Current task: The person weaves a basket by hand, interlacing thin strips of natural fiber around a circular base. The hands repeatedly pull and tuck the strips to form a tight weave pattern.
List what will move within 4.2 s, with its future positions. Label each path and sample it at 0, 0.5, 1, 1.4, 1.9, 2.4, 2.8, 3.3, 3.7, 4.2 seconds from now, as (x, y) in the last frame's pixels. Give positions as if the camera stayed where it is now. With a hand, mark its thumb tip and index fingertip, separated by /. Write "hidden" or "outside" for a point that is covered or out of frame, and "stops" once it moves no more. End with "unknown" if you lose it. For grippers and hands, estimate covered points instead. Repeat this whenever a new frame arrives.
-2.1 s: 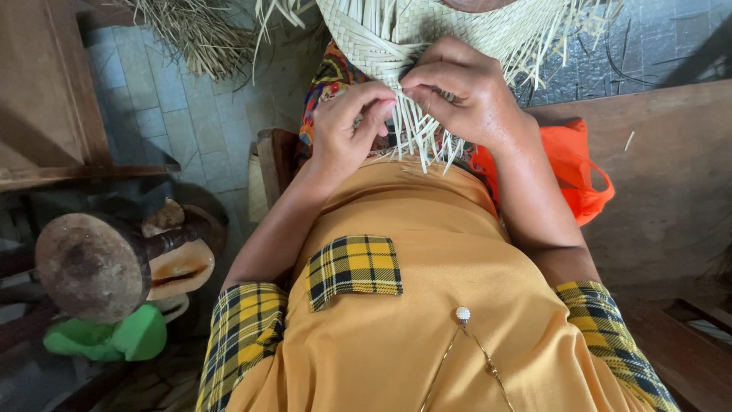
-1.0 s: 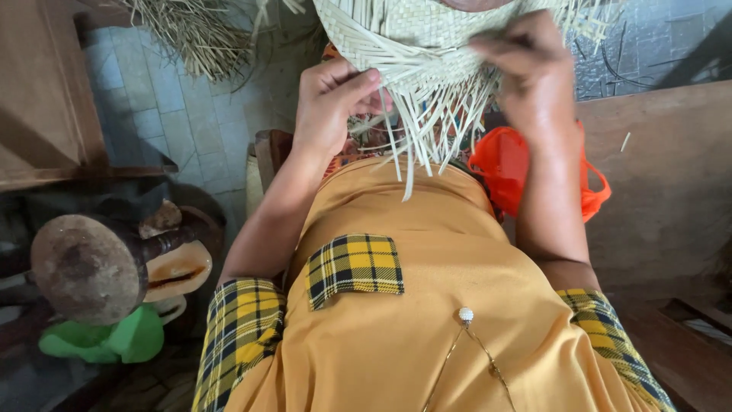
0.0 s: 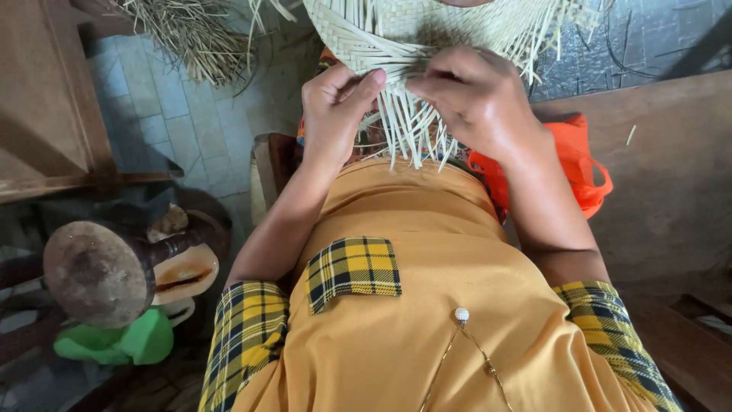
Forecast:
left hand: (380, 77)/(362, 107) (380, 78)/(337, 108) (390, 82)/(363, 100) (377, 76)/(349, 108) (381, 78)/(371, 98) (382, 98)/(389, 99) (378, 111)/(377, 107) (382, 96)/(380, 94) (382, 98)/(380, 96) (345, 76)/(325, 68)
right hand: (427, 78)/(412, 83) (421, 67)/(403, 73) (417, 66)/(409, 74) (399, 75)/(402, 74) (403, 77)/(397, 86) (409, 76)/(398, 82) (405, 77)/(399, 78) (409, 75)/(399, 80) (404, 88)/(399, 84) (401, 88)/(401, 82)

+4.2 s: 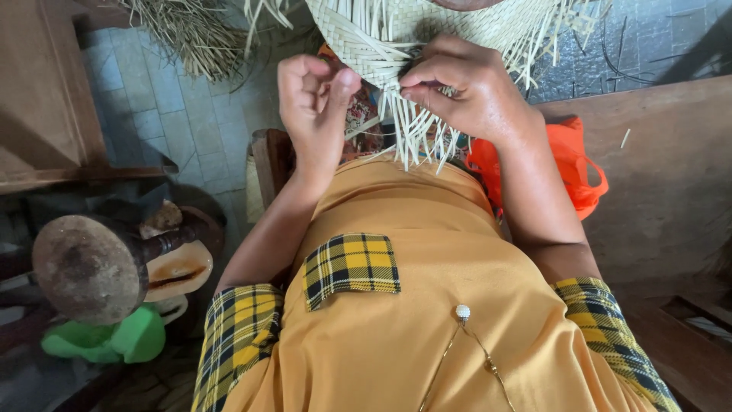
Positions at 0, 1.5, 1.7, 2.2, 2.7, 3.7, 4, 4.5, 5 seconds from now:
woven straw basket: (432, 34) (434, 39) (439, 36) (425, 31) (406, 6) outside outside outside outside
left hand: (347, 76)/(327, 67) (376, 82)/(357, 101) (376, 81)/(354, 103) (296, 37)/(313, 13) (308, 16)/outside (314, 18)/outside (304, 10)/(315, 4) (321, 9)/(321, 7) (321, 26)/outside
right hand: (402, 89)/(402, 83) (489, 64)/(463, 56) (527, 37)/(527, 31) (449, 73)/(445, 58) (350, 28)/(338, 10) (337, 17)/outside (349, 24)/(323, 6) (349, 16)/outside (338, 24)/outside

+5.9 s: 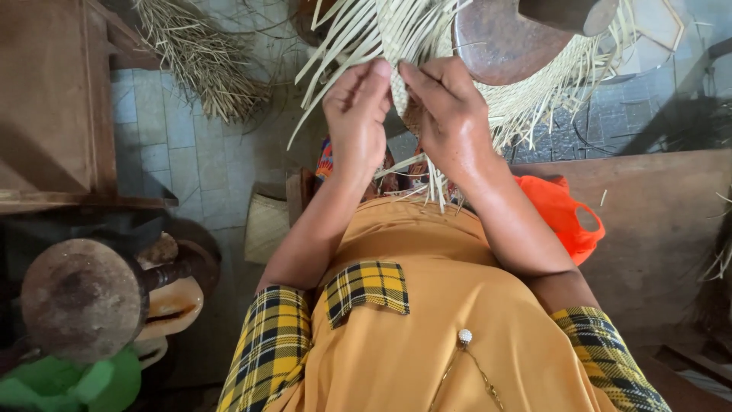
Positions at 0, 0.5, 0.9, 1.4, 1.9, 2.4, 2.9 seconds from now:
left hand: (383, 72)/(390, 72) (387, 66)/(398, 68) (396, 74)/(403, 74) (371, 81)/(381, 70) (385, 49)/(384, 41) (377, 47)/(379, 62) (378, 47)/(380, 61)
right hand: (421, 82)/(408, 60) (421, 79)/(411, 64) (421, 74)/(412, 61) (409, 83)/(409, 66) (405, 80)/(402, 65) (409, 80)/(396, 64) (411, 79)/(396, 64)

